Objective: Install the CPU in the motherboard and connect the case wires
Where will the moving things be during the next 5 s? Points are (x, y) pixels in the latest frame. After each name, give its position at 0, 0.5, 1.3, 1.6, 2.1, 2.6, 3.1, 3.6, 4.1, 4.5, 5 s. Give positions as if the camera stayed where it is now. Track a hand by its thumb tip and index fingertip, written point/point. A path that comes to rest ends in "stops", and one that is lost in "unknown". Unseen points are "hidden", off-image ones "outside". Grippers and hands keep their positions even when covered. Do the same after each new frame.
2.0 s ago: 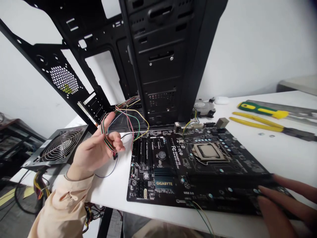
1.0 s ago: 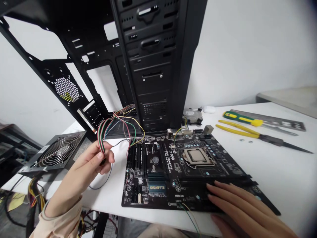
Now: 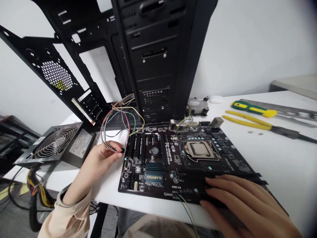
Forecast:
red, green and black case wire bundle: (105, 129) (106, 130) (110, 129) (114, 127) (114, 127) (110, 129) (111, 131) (112, 133) (111, 133) (112, 133) (114, 132)
left hand: (124, 154)/(120, 154) (125, 154)/(122, 155) (127, 154)/(127, 153) (126, 154)/(128, 154) (121, 156)/(123, 158) (119, 149)/(118, 158) (120, 151)/(116, 162) (120, 151)/(115, 162) (120, 150)/(116, 163) (122, 157)/(124, 159) (126, 154)/(125, 158)
right hand: (209, 198)/(206, 193) (208, 197)/(205, 193) (208, 197)/(205, 194) (202, 195)/(197, 184) (129, 164)/(130, 157) (126, 162)/(125, 156) (128, 161)/(127, 157) (127, 162)/(127, 158) (127, 160)/(128, 157) (129, 159)/(125, 155) (122, 155)/(126, 156)

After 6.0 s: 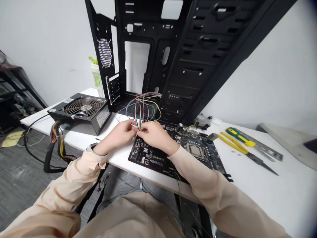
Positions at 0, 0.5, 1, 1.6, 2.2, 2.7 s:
red, green and black case wire bundle: (137, 116) (139, 114) (138, 109) (141, 111) stops
left hand: (136, 133)/(138, 133) (135, 135)/(138, 137) (135, 132)/(132, 135) (137, 155)/(133, 153) (136, 157)/(135, 157) (137, 157)/(135, 157)
right hand: (137, 133)/(141, 137) (139, 130)/(143, 136) (136, 134)/(140, 137) (144, 137)/(147, 140) stops

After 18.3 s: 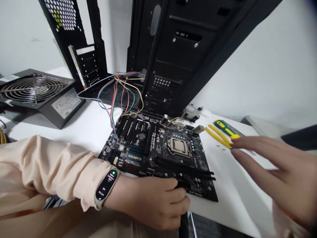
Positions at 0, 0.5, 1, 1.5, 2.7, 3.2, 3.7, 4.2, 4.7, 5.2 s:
left hand: (179, 217)/(173, 213) (172, 222)/(184, 215) (168, 209)/(181, 207) (154, 216)/(173, 213) (160, 215)/(170, 213) (196, 200)/(184, 185) (176, 209)/(178, 209) (159, 215)/(167, 212) (158, 214)/(172, 213) (159, 210)/(176, 205)
right hand: (237, 151)/(230, 149) (200, 131)/(197, 126) (197, 133)/(196, 123) (197, 133)/(196, 124) (199, 132)/(197, 121) (99, 224)/(112, 195) (137, 173)/(142, 175) (206, 130)/(202, 129) (201, 133)/(198, 124) (199, 134)/(198, 128)

